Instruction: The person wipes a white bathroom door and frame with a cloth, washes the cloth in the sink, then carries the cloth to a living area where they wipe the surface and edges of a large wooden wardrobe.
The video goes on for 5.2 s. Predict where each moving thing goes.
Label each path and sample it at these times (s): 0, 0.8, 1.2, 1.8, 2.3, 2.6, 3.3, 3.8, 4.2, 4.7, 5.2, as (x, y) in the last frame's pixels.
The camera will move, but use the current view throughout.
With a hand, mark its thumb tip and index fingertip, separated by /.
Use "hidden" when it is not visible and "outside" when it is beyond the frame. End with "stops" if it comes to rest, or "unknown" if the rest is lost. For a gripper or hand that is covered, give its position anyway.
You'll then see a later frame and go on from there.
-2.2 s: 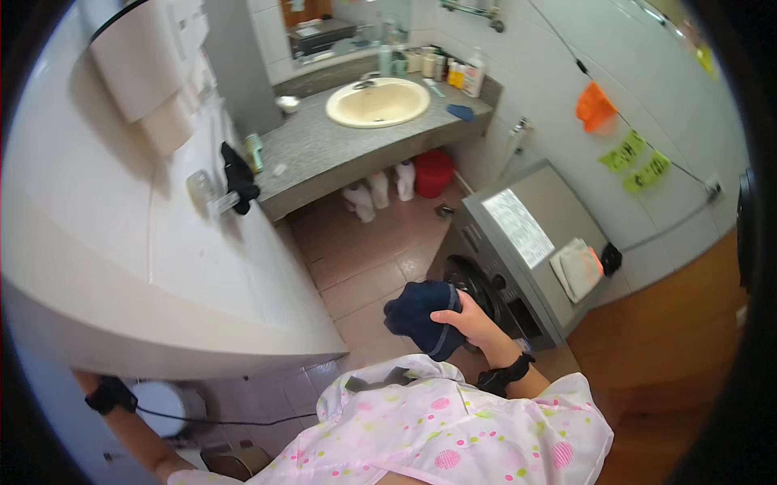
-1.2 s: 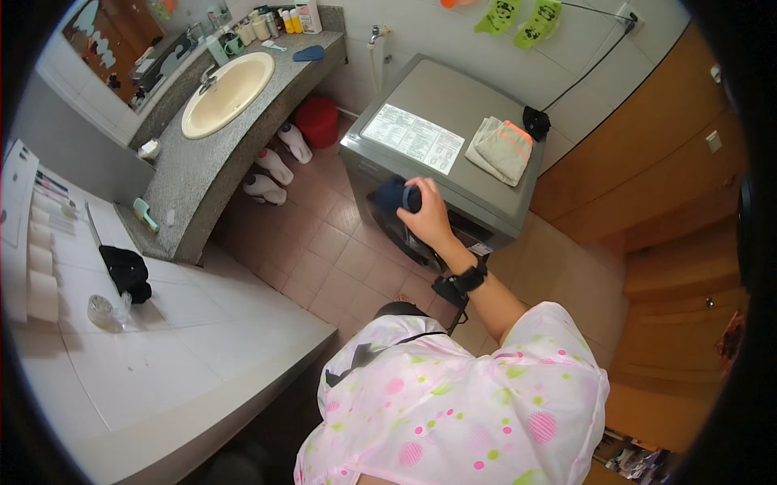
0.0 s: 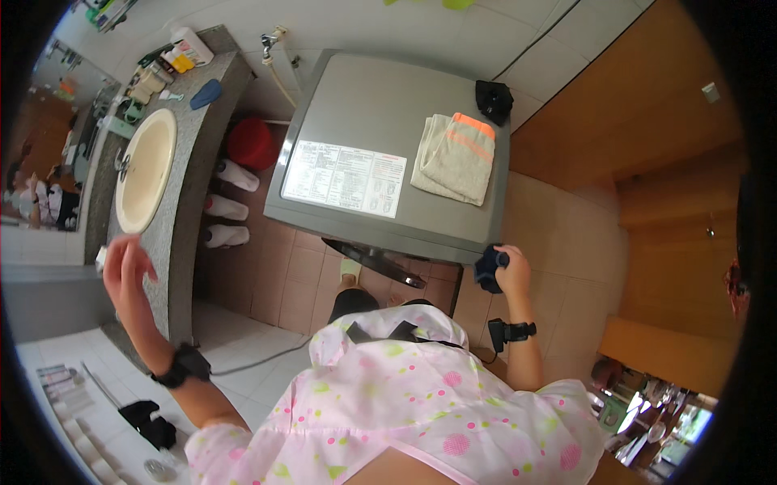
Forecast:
dark navy cloth: (489, 268) (469, 362) (461, 373) (507, 396) (546, 424) (557, 407) (632, 368) (645, 385) (655, 401) (653, 423) (636, 447)
left hand: (128, 248)/(136, 239) outside outside (350, 142)/(358, 132) (529, 412)/(543, 394) (559, 401)/(568, 393) (640, 342)/(645, 345) (657, 377)/(658, 372) (665, 404)/(668, 400) (670, 414)/(671, 412) (650, 435)/(652, 433)
right hand: (506, 268)/(498, 248) (493, 367)/(496, 350) (481, 381)/(489, 361) (506, 405)/(523, 395) (542, 443)/(557, 429) (557, 425)/(563, 411) (620, 383)/(621, 389) (634, 393)/(636, 396) (642, 403)/(643, 403) (633, 435)/(629, 438) (614, 468)/(613, 468)

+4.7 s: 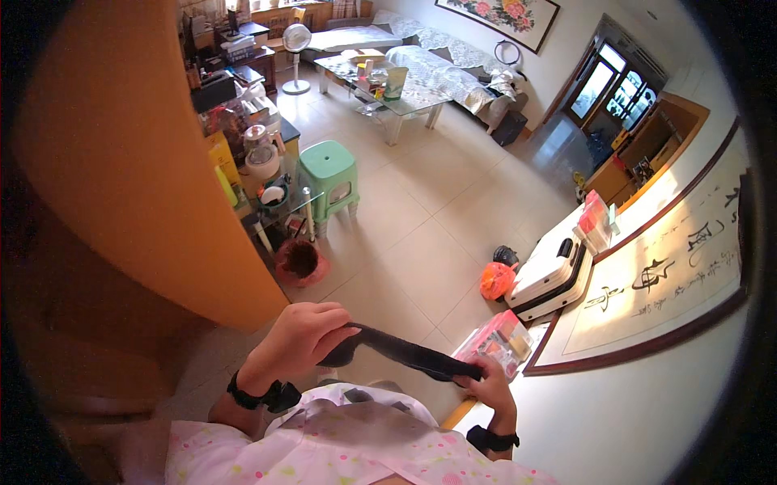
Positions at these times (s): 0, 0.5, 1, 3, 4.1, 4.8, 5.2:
dark navy cloth: (402, 352) (431, 236) (450, 161) (379, 47) (334, 25) (329, 26) (340, 26)
left hand: (355, 335)/(344, 332) (383, 208)/(374, 202) (417, 138)/(410, 136) (382, 48)/(379, 53) (326, 22)/(329, 21) (323, 26)/(322, 27) (332, 27)/(333, 27)
right hand: (454, 380)/(459, 370) (494, 265)/(491, 260) (514, 191)/(510, 186) (392, 47)/(384, 43) (341, 29)/(338, 27) (336, 24)/(338, 27) (347, 24)/(347, 28)

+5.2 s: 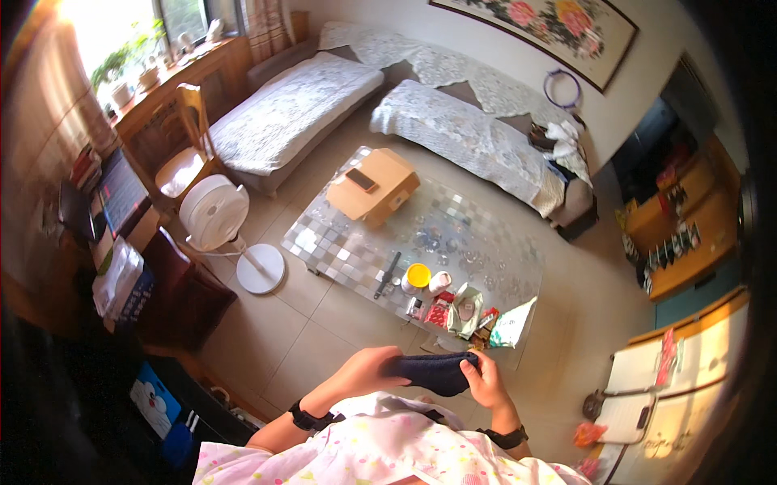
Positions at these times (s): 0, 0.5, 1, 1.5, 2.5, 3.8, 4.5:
dark navy cloth: (433, 371) (532, 396) (584, 427) (618, 420) (666, 379) (696, 317) (703, 310)
left hand: (407, 381)/(399, 364) (518, 404)/(520, 385) (584, 421)/(586, 411) (619, 405)/(620, 403) (666, 379)/(665, 378) (680, 258)/(678, 258) (682, 249)/(682, 249)
right hand: (461, 362)/(461, 367) (548, 398)/(544, 392) (589, 437)/(581, 437) (620, 433)/(614, 434) (667, 385)/(668, 382) (700, 322)/(697, 317) (707, 313)/(708, 316)

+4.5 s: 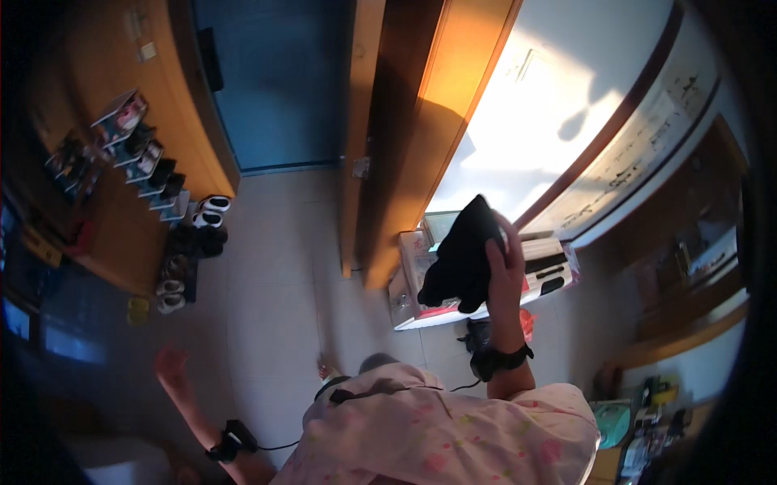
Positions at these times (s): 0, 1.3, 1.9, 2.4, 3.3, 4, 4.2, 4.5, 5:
dark navy cloth: (463, 258) (435, 111) (440, 105) (431, 116) (441, 109) (452, 121) (429, 107) (440, 89) (446, 75)
left hand: (175, 358)/(172, 347) (230, 171)/(233, 169) (237, 167)/(241, 163) (245, 162)/(250, 160) (241, 163)/(245, 163) (248, 162)/(250, 161) (247, 164)/(249, 162) (242, 167)/(244, 166) (239, 173)/(242, 172)
right hand: (490, 243)/(495, 216) (444, 121)/(444, 90) (441, 119)/(448, 85) (435, 125)/(443, 95) (442, 116)/(451, 95) (456, 122)/(469, 104) (436, 118)/(446, 93) (442, 95)/(451, 76) (448, 85)/(455, 61)

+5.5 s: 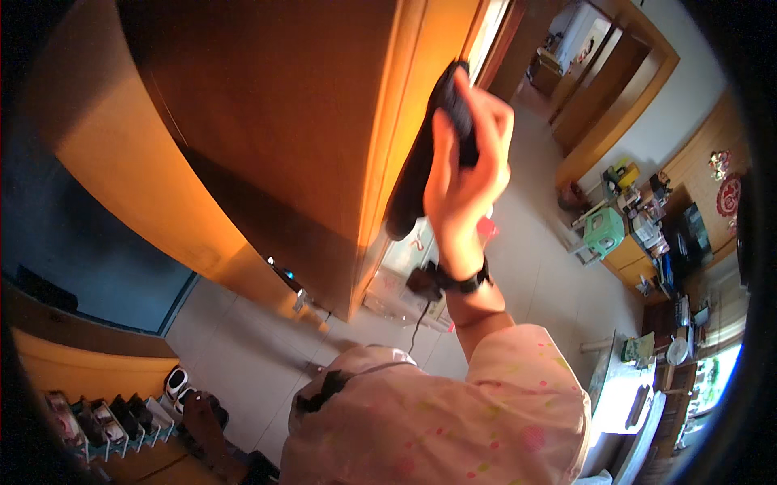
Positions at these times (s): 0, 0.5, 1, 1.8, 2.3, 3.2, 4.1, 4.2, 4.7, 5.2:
dark navy cloth: (436, 139) (444, 121) (464, 118) (391, 225) (434, 127) (376, 244) (445, 93) (448, 97) (396, 221) (385, 266)
left hand: (202, 399)/(199, 395) (198, 401)/(199, 397) (197, 395)/(197, 390) (203, 395)/(202, 390) (201, 401)/(200, 394) (199, 385)/(200, 379) (205, 402)/(205, 398) (203, 398)/(202, 394) (205, 383)/(206, 379) (223, 370)/(221, 365)
right hand: (441, 121)/(460, 80) (445, 103)/(460, 60) (482, 88)/(522, 75) (381, 262)/(391, 217) (393, 158)/(450, 112) (351, 270)/(366, 236) (480, 34)/outside (487, 25)/outside (363, 252)/(404, 205) (358, 304)/(385, 256)

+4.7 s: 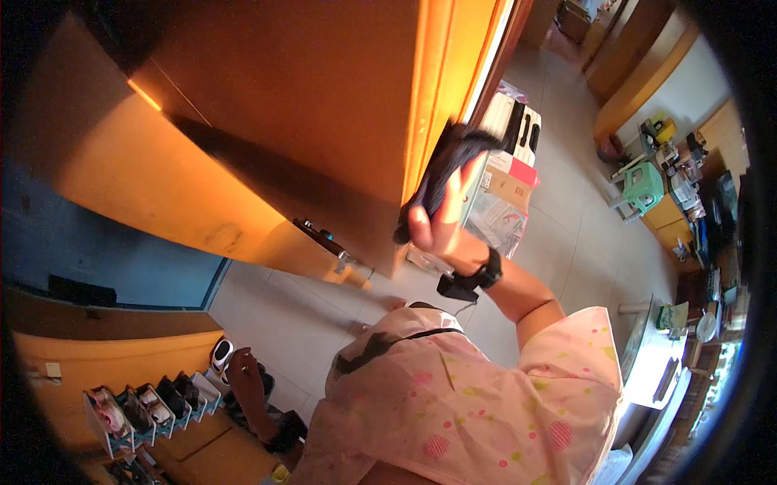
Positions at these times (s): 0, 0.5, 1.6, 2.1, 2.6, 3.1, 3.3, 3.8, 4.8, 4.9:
dark navy cloth: (444, 173) (431, 221) (446, 168) (423, 214) (460, 138) (429, 213) (445, 177) (444, 181) (471, 106) (478, 90)
left hand: (247, 356)/(248, 351) (265, 341)/(263, 336) (256, 341)/(254, 332) (312, 288)/(255, 263) (339, 239)/(258, 236) (333, 245)/(261, 239) (331, 242)/(261, 238) (334, 245)/(267, 242) (333, 244)/(260, 235) (334, 244)/(260, 235)
right hand: (409, 209)/(453, 154) (404, 262)/(430, 210) (403, 211)/(448, 152) (399, 253)/(416, 211) (379, 186)/(477, 128) (394, 248)/(418, 204) (398, 217)/(445, 156) (390, 227)/(449, 162) (402, 185)/(485, 79) (406, 174)/(493, 61)

